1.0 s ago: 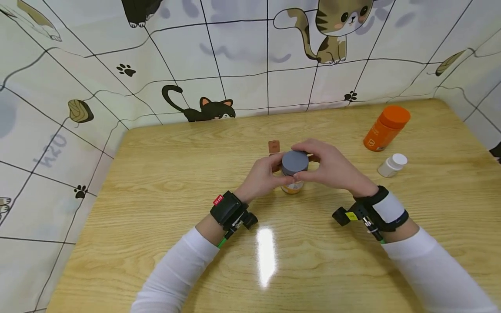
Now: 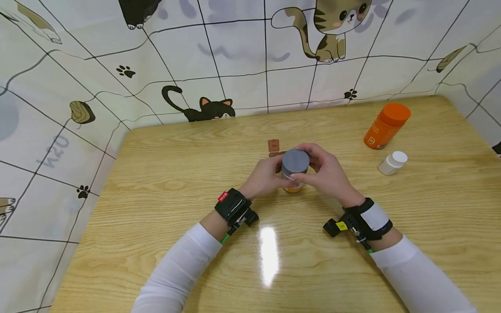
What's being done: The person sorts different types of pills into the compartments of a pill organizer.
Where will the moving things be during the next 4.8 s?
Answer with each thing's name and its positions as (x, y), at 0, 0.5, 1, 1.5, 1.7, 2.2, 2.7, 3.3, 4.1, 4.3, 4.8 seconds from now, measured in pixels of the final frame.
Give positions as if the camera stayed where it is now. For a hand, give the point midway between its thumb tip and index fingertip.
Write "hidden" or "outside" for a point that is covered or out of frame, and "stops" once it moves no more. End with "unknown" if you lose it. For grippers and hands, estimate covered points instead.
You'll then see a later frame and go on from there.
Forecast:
supplement bottle with white and yellow label: (294, 176) (294, 176) (295, 177) (294, 176) (294, 176) (294, 176) (294, 175) (295, 177) (295, 176) (299, 178) (404, 176)
gray bottle cap: (296, 161) (296, 162) (296, 162) (295, 161) (295, 162) (295, 161) (296, 161) (295, 162) (296, 161) (300, 163) (420, 164)
left hand: (301, 171) (298, 171) (300, 172) (300, 170) (299, 170) (300, 173) (301, 171) (301, 171) (299, 172) (300, 175) (294, 186)
right hand: (296, 162) (297, 163) (295, 156) (296, 164) (296, 163) (292, 159) (294, 160) (299, 172) (298, 172) (304, 173) (406, 176)

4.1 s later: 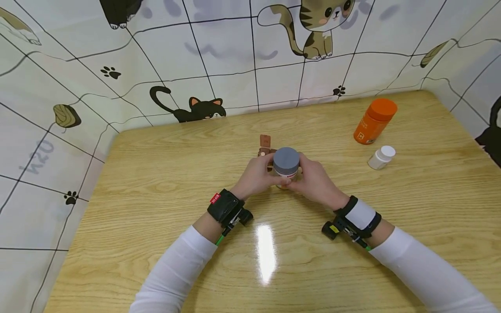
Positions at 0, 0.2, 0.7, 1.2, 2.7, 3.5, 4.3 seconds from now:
supplement bottle with white and yellow label: (286, 174) (289, 176) (391, 170) (402, 178) stops
gray bottle cap: (287, 159) (290, 161) (407, 157) (420, 166) stops
left hand: (290, 169) (291, 173) (285, 184) (278, 179) (265, 154) (264, 158) unknown
right hand: (289, 170) (295, 170) (394, 170) (408, 177) (271, 143) (270, 172) unknown

